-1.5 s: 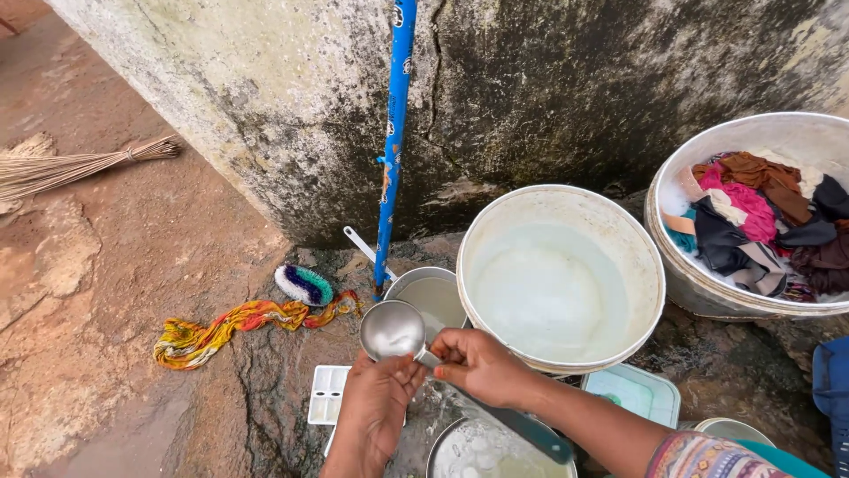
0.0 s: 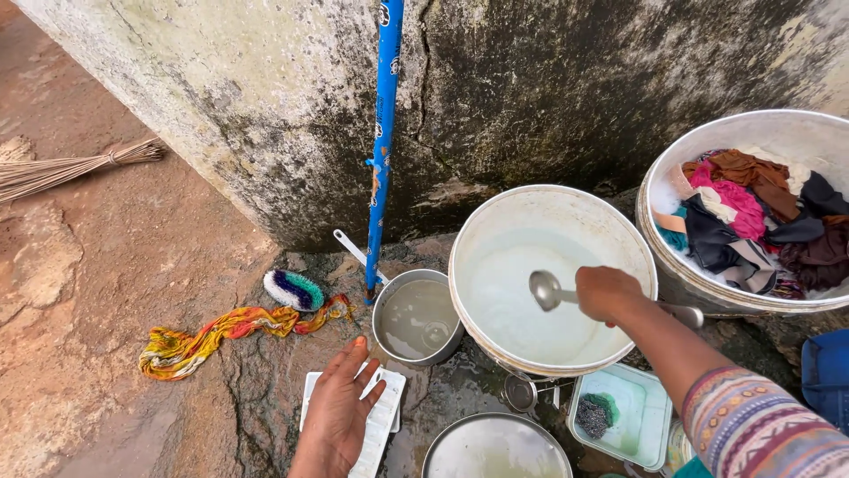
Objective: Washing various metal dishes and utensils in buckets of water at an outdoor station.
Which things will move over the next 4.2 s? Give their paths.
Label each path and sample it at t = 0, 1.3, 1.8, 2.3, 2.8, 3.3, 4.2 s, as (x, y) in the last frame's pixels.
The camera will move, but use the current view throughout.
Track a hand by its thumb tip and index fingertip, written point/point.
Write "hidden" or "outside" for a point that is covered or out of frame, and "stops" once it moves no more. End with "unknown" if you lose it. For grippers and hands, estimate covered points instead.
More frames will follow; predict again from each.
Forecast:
steel ladle: (584, 297) (425, 382) (425, 240) (536, 290) (512, 281) (593, 225) (622, 224)
left hand: (359, 342)/(366, 342) (359, 326)/(393, 327) (302, 329)/(339, 286) (338, 333)/(366, 327) (361, 328)/(384, 319) (368, 336)/(379, 325) (318, 375)/(323, 356)
right hand: (584, 290)/(583, 291) (427, 397)/(433, 387) (470, 333)/(473, 330) (560, 343)/(568, 338) (525, 320)/(532, 319) (623, 259)/(624, 253) (701, 278)/(683, 264)

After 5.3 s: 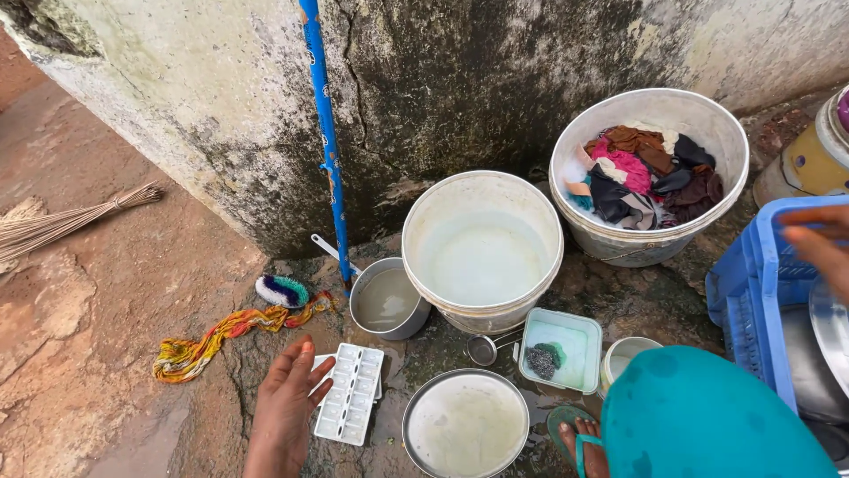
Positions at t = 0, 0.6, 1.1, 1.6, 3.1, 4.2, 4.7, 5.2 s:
small metal tea strainer: (483, 349) (485, 355) (366, 370) (330, 363) (330, 318) (353, 312) (352, 327) (345, 324)
left hand: (304, 350)/(307, 343) (329, 384)/(296, 370) (328, 380)/(298, 364) (333, 370)/(321, 379) (318, 318)/(323, 322) (344, 304)/(345, 314) (332, 316)/(343, 326) (341, 325)/(350, 324)
right hand: (785, 223)/(770, 213) (463, 393)/(473, 377) (385, 379)/(371, 372) (414, 273)/(415, 275) (420, 314)/(430, 287) (428, 288)/(443, 273) (467, 259)/(461, 272) (338, 302)/(339, 302)

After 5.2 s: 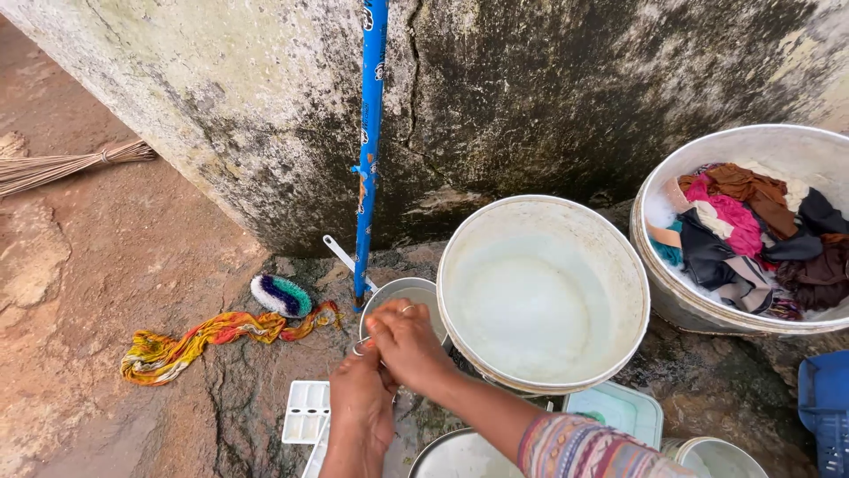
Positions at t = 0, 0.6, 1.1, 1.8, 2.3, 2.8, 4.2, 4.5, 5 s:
small metal tea strainer: (378, 353) (461, 299) (542, 315) (511, 280) hidden hidden hidden hidden hidden
round rimmed steel plate: (464, 459) (464, 459) (464, 459) (464, 459) (464, 459) outside (386, 404) (361, 388) (371, 353)
left hand: (368, 345)/(380, 345) (349, 340)/(362, 333) (366, 336)/(363, 332) (370, 337)/(362, 332) (353, 334)/(361, 346) (414, 430)/(411, 422) outside (323, 419)/(301, 394) (328, 353)/(324, 353)
right hand: (372, 325)/(371, 320) (433, 269)/(447, 287) (520, 340)/(517, 329) (498, 287)/(490, 272) outside (762, 343)/(770, 320) (509, 370)/(507, 356) (511, 375)/(508, 361) (505, 348)/(530, 349)

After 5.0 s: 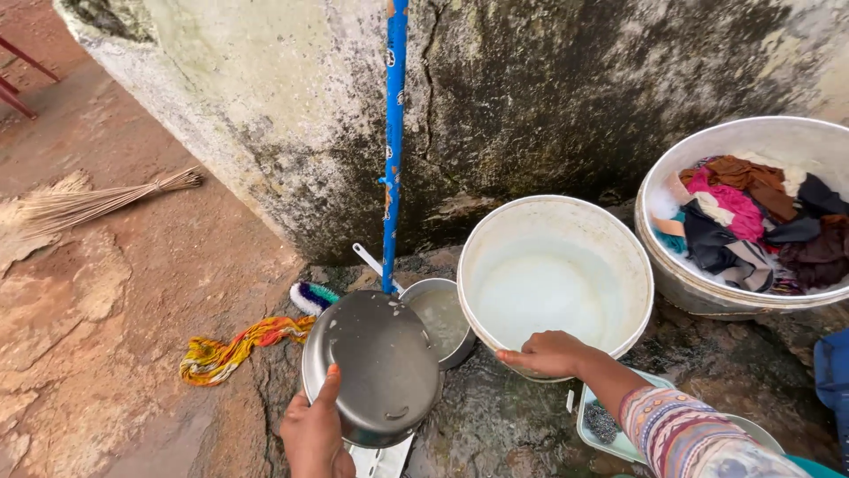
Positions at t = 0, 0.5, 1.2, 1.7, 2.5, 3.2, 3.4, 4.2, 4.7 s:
round rimmed steel plate: (371, 368) (365, 378) (360, 385) (356, 391) (392, 361) (370, 380) (355, 371) (372, 390) (398, 395)
left hand: (335, 370)/(332, 371) (307, 395)/(320, 394) unknown
right hand: (507, 360)/(534, 360) (500, 303)/(492, 314) (438, 272)/(425, 287) (402, 348)/(399, 369) (489, 268)/(486, 286) (453, 282)/(442, 287) (561, 299)/(560, 306) (502, 300)/(497, 315) (469, 351)/(468, 342)

